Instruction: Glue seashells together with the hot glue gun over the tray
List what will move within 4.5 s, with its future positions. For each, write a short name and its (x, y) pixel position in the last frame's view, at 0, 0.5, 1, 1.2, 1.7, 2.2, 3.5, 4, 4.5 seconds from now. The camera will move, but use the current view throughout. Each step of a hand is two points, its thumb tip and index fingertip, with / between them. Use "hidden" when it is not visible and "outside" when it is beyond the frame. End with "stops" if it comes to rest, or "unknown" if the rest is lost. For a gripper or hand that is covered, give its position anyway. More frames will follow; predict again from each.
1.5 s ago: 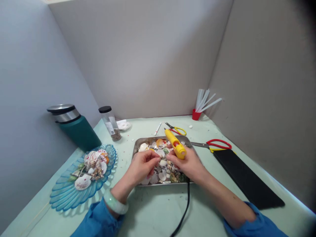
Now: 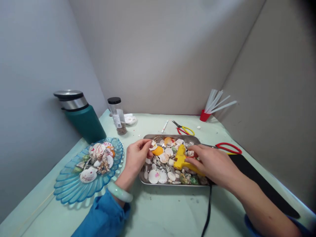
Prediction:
yellow hot glue gun: (185, 161) (172, 169) (172, 169) (177, 162) (186, 155) (194, 147) (186, 153) (186, 155) hidden
tiny seashell: (152, 141) (146, 138) (149, 139) (153, 141) (155, 144) (156, 146) stops
left hand: (152, 142)/(153, 145) (146, 138)/(147, 140) (148, 139)/(149, 141) (152, 142)/(153, 142) (154, 145)/(154, 145) (156, 146)/(156, 147) (154, 148)/(158, 149) (156, 148)/(158, 150) (158, 147)/(157, 148)
right hand: (187, 161)/(188, 155) (158, 156)/(159, 148) (169, 152)/(174, 152) (185, 165)/(190, 162) (191, 158)/(187, 146) (186, 156)/(181, 153) (180, 166)/(176, 162) (180, 167)/(176, 164) unknown

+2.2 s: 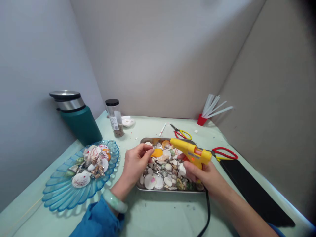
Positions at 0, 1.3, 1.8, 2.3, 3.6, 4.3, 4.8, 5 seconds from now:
yellow hot glue gun: (193, 153) (184, 159) (184, 161) hidden (182, 161) (180, 164) (181, 163) (192, 154)
right hand: (183, 161)/(179, 157) (178, 171)/(174, 167) (178, 172)/(174, 169) unknown

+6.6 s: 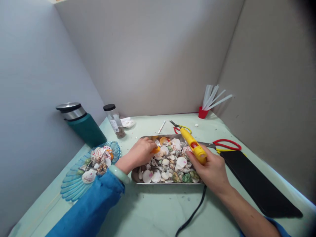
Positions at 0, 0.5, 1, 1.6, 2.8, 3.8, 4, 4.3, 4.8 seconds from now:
left hand: (155, 152)/(157, 152) (149, 141)/(154, 139) (160, 152)/(161, 149) (159, 158)/(159, 152) (159, 165)/(162, 163) (157, 156)/(154, 157) (157, 157)/(154, 158) (155, 168)/(156, 168) (152, 159)/(155, 160)
right hand: (188, 152)/(190, 146) (190, 155)/(192, 147) (190, 156)/(191, 147) stops

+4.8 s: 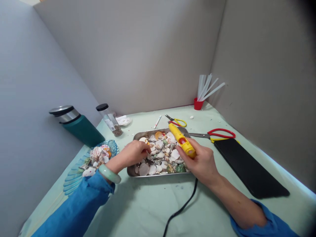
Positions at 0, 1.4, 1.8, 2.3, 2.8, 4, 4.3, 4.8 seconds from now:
small white seashell: hidden hidden (164, 144) (166, 147) (170, 148) (168, 150) (167, 147) hidden
left hand: (146, 154)/(150, 155) (163, 149)/(164, 149) (164, 148)/(165, 149) (168, 148)/(168, 148) (167, 154)/(170, 150) (167, 153)/(167, 149) (165, 150)/(167, 148) (158, 144)/(162, 143)

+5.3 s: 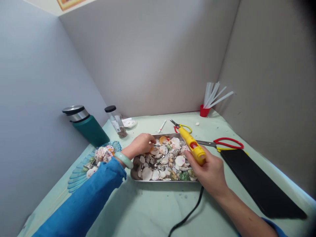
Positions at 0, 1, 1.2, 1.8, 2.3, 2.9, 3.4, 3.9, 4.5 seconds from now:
yellow hot glue gun: (193, 145) (193, 145) (192, 145) (192, 145) (192, 146) (192, 145) (192, 146) (194, 145) (174, 145)
left hand: (152, 146)/(155, 145) (166, 142)/(166, 142) (169, 150)/(168, 149) (164, 148)/(162, 153) (157, 162)/(159, 161) (149, 155)/(150, 156) (162, 162)/(162, 164) (164, 156)/(161, 156) (163, 159)/(163, 157)
right hand: (187, 152)/(190, 147) (187, 153)/(189, 147) (187, 153)/(189, 147) (187, 153)/(189, 146) (186, 153)/(189, 147) (187, 153)/(189, 148) (186, 153)/(189, 148) (186, 153)/(189, 153) (165, 156)/(166, 154)

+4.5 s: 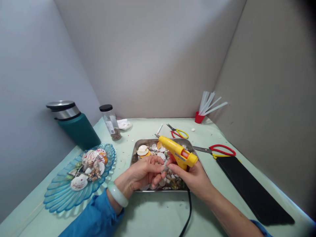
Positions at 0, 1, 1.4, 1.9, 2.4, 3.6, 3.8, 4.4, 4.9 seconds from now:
yellow hot glue gun: (179, 152) (181, 164) (176, 170) (174, 174) (174, 176) (182, 162) stops
small grayish seashell: (165, 168) (155, 156) stops
left hand: (167, 167)/(165, 165) (155, 157)/(154, 158) stops
right hand: (170, 163)/(169, 162) (177, 170)/(177, 167) (179, 172)/(173, 167) (178, 176)/(172, 167) (176, 176)/(172, 167) (176, 171)/(179, 178) (175, 172)/(177, 176) (175, 173)/(176, 174) (175, 173)/(175, 174)

